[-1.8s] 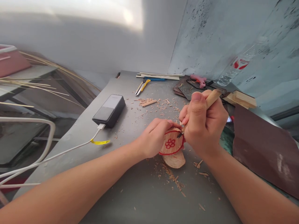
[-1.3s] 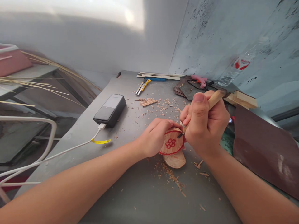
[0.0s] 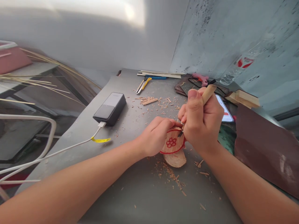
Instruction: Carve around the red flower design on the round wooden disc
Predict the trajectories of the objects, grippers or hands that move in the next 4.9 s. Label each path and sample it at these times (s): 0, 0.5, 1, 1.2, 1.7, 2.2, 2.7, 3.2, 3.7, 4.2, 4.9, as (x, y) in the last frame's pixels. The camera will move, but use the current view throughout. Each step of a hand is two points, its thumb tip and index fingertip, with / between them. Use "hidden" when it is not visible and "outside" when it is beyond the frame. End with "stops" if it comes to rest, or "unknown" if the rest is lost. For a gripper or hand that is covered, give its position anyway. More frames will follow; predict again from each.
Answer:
wooden-handled carving chisel: (196, 110) (187, 115) (193, 114) (188, 115) (186, 119) (190, 117) (191, 117) (196, 117) (187, 118) (192, 129) (192, 129)
left hand: (178, 122)/(188, 139) (175, 122)/(173, 138) (176, 121)/(182, 139) (175, 121)/(178, 138) (172, 120)/(174, 135) (173, 121)/(178, 135) (173, 121)/(179, 136) (174, 121)/(182, 138) (172, 120)/(176, 134) (169, 120)/(182, 131) (168, 119)/(177, 128)
right hand: (190, 92)/(191, 110) (177, 100)/(182, 117) (187, 96)/(192, 116) (180, 99)/(185, 115) (179, 102)/(183, 118) (183, 103)/(189, 121) (184, 101)/(189, 119) (189, 100)/(192, 119) (181, 100)/(186, 117) (176, 137)/(177, 123) (175, 138)/(177, 123)

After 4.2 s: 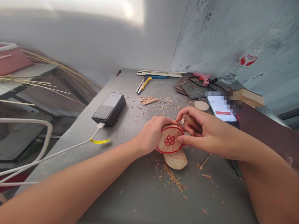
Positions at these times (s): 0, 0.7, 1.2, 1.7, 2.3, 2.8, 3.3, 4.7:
wooden-handled carving chisel: (194, 129) (193, 130) (193, 130) (209, 120) (197, 119) (196, 119) (193, 118) (182, 126)
left hand: (170, 121)/(183, 131) (169, 119)/(178, 128) (167, 119)/(178, 128) (173, 121)/(188, 131) (174, 122)/(188, 135) (174, 121)/(186, 135) (174, 122)/(182, 137) unknown
right hand: (177, 138)/(178, 124) (176, 139)/(178, 124) (176, 140)/(178, 124) (215, 89)/(206, 117) (202, 98)/(194, 116) (202, 100)/(192, 119) (198, 95)/(189, 116) (178, 104)/(180, 124)

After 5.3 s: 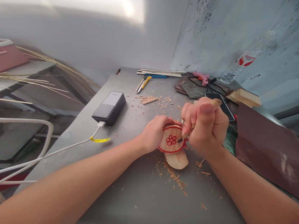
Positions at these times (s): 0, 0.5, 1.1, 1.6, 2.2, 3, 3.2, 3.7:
round wooden disc with red flower design: (171, 139) (171, 139) (172, 139) (172, 140) (173, 142) (181, 143) (185, 143) (182, 147)
wooden-handled carving chisel: (197, 122) (196, 123) (189, 119) (201, 123) (202, 122) (244, 127) (244, 130) (244, 135)
left hand: (170, 119)/(183, 130) (170, 119)/(182, 129) (174, 120)/(184, 136) (175, 120)/(188, 131) (180, 123)/(183, 144) (184, 132)/(198, 141) (186, 141)/(202, 145) (186, 131)/(199, 142)
right hand: (205, 102)/(194, 125) (199, 106)/(192, 126) (188, 98)/(187, 118) (190, 120)/(200, 126) (202, 116)/(204, 116) unknown

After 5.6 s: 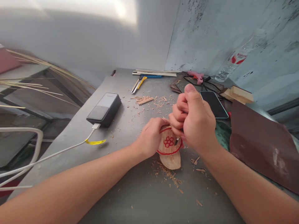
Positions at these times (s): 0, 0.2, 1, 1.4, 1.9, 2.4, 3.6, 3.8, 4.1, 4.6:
wooden-handled carving chisel: (184, 125) (184, 125) (186, 126) (188, 125) (188, 124) (188, 126) (197, 148) (199, 150) (199, 153) (200, 155)
left hand: (164, 122)/(171, 131) (167, 122)/(181, 133) (167, 122)/(178, 132) (167, 122)/(181, 129) (168, 123)/(180, 131) (168, 123)/(180, 134) (169, 125)/(182, 135) stops
right hand: (184, 78)/(189, 111) (194, 85)/(195, 111) (195, 88)/(198, 115) (201, 82)/(201, 114) (198, 79)/(199, 115) (199, 82)/(199, 120) (194, 150)/(199, 157) (195, 152)/(201, 159) (193, 156)/(203, 166) unknown

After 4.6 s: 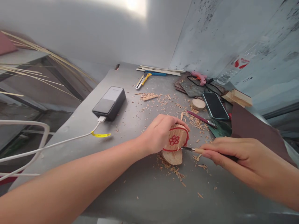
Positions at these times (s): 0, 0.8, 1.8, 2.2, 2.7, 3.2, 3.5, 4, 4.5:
wooden-handled carving chisel: (205, 151) (207, 153) (206, 157) (206, 160) (201, 166) (203, 162) (203, 168) (201, 167) (197, 166)
left hand: (177, 122)/(190, 133) (176, 120)/(186, 132) (175, 120)/(187, 131) (175, 121)/(187, 131) (173, 123)/(185, 128) (174, 122)/(185, 129) (174, 122)/(186, 129) (174, 123)/(185, 130) (173, 121)/(184, 127)

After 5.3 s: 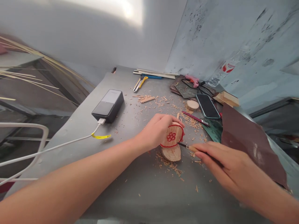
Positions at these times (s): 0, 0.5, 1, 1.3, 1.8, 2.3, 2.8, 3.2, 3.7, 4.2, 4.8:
round wooden disc with red flower design: (172, 135) (172, 137) (175, 136) (179, 136) (183, 139) (184, 141) (184, 142) (183, 140) (175, 136) (172, 135) (174, 133)
wooden-handled carving chisel: (201, 153) (196, 145) (193, 142) (188, 142) (188, 145) (189, 147) (187, 149) (185, 148) (189, 144) (197, 152) (195, 155)
left hand: (174, 121)/(184, 128) (176, 120)/(187, 131) (177, 122)/(185, 136) (178, 126)/(184, 142) (181, 130)/(178, 144) (182, 131)/(175, 143) (183, 132)/(177, 145) (182, 131)/(180, 145) (175, 121)/(180, 135) (169, 119)/(176, 129) (170, 122)/(180, 129)
right hand: (198, 154)/(189, 150) (195, 152)/(205, 161) (211, 144)/(209, 153) (200, 143)/(204, 151) (215, 148)/(198, 154) (216, 153)/(208, 160) (214, 156)/(205, 164) (218, 158)/(205, 164) (209, 148)/(206, 157) (191, 149)/(205, 167) (191, 154)/(205, 175)

